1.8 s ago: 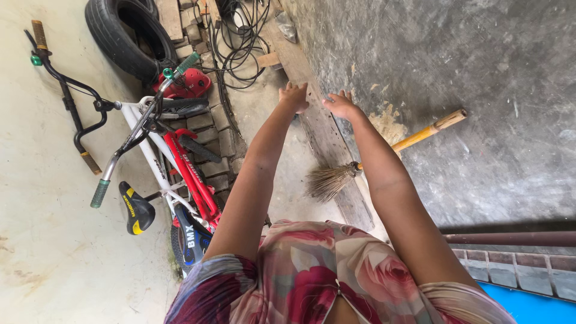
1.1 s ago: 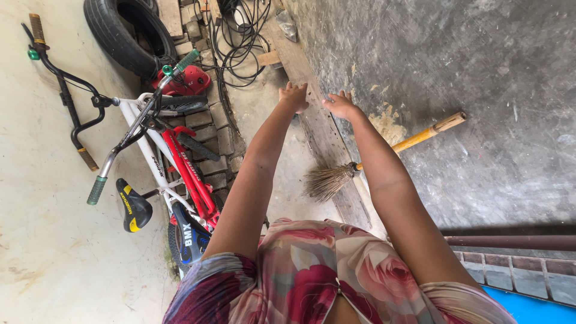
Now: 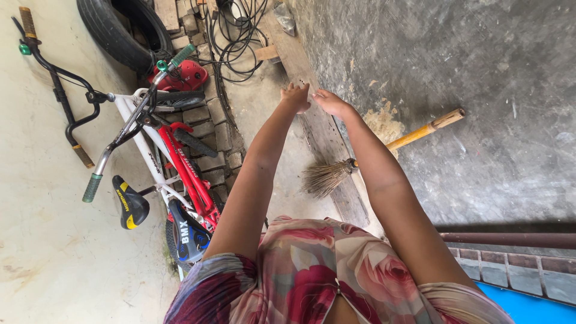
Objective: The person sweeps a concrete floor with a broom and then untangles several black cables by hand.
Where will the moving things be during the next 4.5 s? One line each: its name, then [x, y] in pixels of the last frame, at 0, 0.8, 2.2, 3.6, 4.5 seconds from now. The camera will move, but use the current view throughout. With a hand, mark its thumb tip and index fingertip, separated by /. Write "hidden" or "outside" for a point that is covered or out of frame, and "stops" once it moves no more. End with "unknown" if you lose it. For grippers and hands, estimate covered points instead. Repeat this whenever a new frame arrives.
stick broom with yellow handle: [396, 144] [396, 144] [328, 134] [269, 2] [271, 15]
left hand: [309, 106]/[306, 83] [352, 120]/[354, 97] [345, 117]/[338, 118] outside [277, 16]/[272, 14]

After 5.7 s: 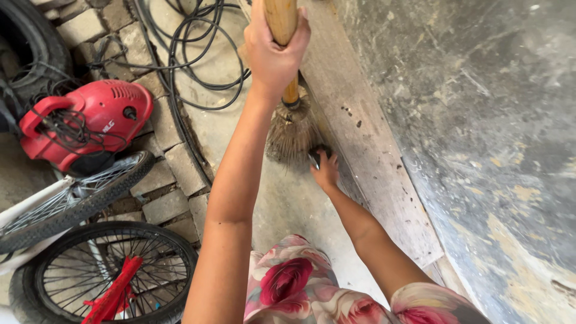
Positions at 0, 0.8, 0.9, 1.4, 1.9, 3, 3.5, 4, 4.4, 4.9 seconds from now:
stick broom with yellow handle: [288, 76] [284, 72] [285, 61] [335, 67] hidden hidden hidden hidden hidden hidden
small dark round object: [320, 155] [353, 81] [356, 82] [342, 104] stops
left hand: [305, 11]/outside [298, 12]/outside [300, 10]/outside [447, 5]/outside unknown
right hand: [312, 166]/[321, 151] [342, 109]/[341, 89] [345, 110]/[346, 90] [300, 119]/[310, 73] unknown

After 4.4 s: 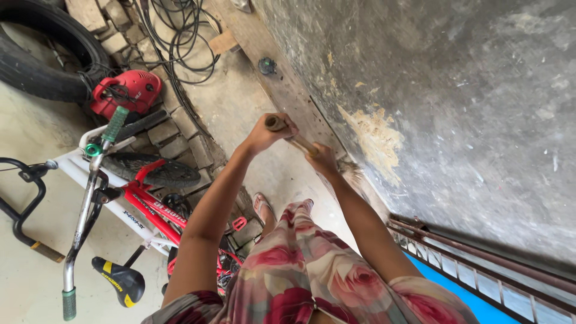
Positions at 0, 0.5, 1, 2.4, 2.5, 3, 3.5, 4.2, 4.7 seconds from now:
stick broom with yellow handle: [308, 148] [328, 142] [311, 112] [345, 197] [347, 207] [370, 244] [380, 267] [383, 270] [388, 271]
left hand: [294, 133]/[293, 130] [343, 161]/[338, 156] [327, 132]/[324, 126] [372, 237]/[367, 233] [369, 250]/[365, 244] [386, 281]/[385, 280] [394, 311]/[389, 302] [385, 298]/[389, 294] [403, 323]/[402, 318]
right hand: [307, 152]/[311, 149] [321, 139]/[318, 137] [303, 109]/[304, 111] [330, 189]/[330, 181] [336, 198]/[334, 189] [348, 224]/[353, 212] [362, 248]/[366, 241] [365, 250]/[369, 242] [366, 256]/[365, 244]

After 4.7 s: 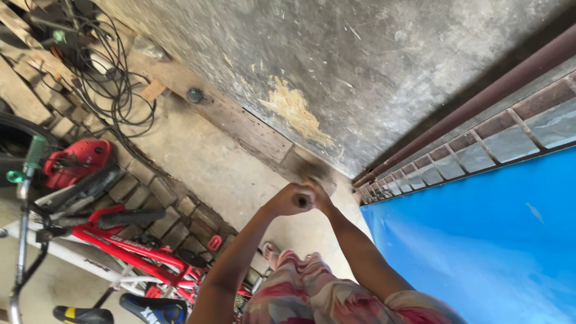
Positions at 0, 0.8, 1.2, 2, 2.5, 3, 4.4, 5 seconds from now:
stick broom with yellow handle: [307, 187] [303, 192] [290, 199] [255, 219] [174, 188] [148, 185] [131, 130] [99, 100]
left hand: [313, 209]/[310, 205] [291, 199]/[291, 197] [311, 230]/[309, 226] [260, 245]/[258, 239] [177, 208]/[173, 204] [115, 185]/[114, 183] [104, 115]/[105, 115] [77, 87]/[72, 84]
right hand: [299, 193]/[298, 186] [295, 194]/[297, 184] [289, 199]/[285, 195] [252, 215]/[255, 218] [179, 191]/[182, 190] [163, 192]/[171, 187] [146, 144]/[145, 141] [117, 111]/[117, 110]

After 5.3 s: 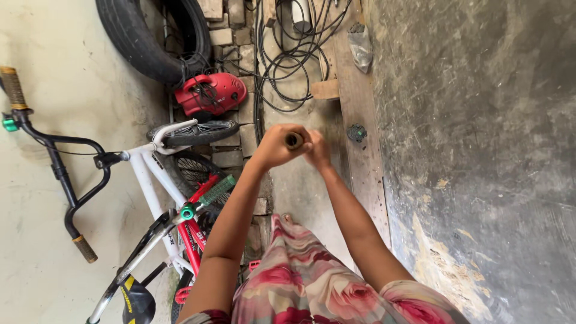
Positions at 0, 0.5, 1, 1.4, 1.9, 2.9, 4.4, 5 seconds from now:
stick broom with yellow handle: [304, 142] [299, 136] [297, 154] [314, 159] [322, 236] [323, 318] outside outside
left hand: [307, 148]/[304, 143] [300, 137]/[294, 133] [297, 153]/[293, 145] [324, 199]/[321, 189] [329, 267]/[330, 253] outside outside outside
right hand: [301, 140]/[301, 135] [297, 140]/[296, 136] [292, 157]/[292, 152] [311, 153]/[309, 154] [306, 225]/[310, 217] [314, 283]/[319, 283] outside outside

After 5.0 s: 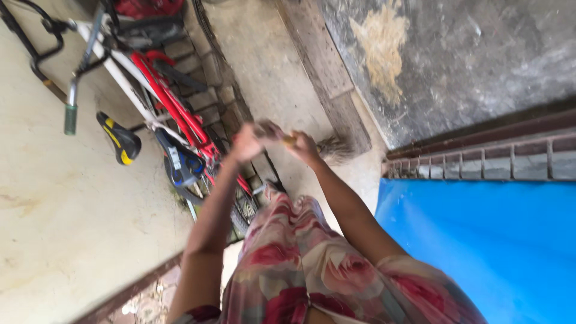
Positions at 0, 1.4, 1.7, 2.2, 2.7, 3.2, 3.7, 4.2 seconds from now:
stick broom with yellow handle: [288, 140] [262, 192] [250, 210] [233, 233] [267, 270] [258, 294] [271, 297] [293, 249]
left hand: [276, 139]/[279, 134] [238, 195]/[240, 192] [238, 250]/[234, 241] [205, 234]/[207, 232] [258, 298]/[255, 294] outside outside [279, 262]/[278, 259]
right hand: [287, 143]/[291, 138] [268, 191]/[272, 184] [253, 199]/[255, 193] [242, 229]/[246, 218] [260, 260]/[266, 249] [258, 281]/[259, 267] [269, 275]/[277, 268] [290, 236]/[298, 230]

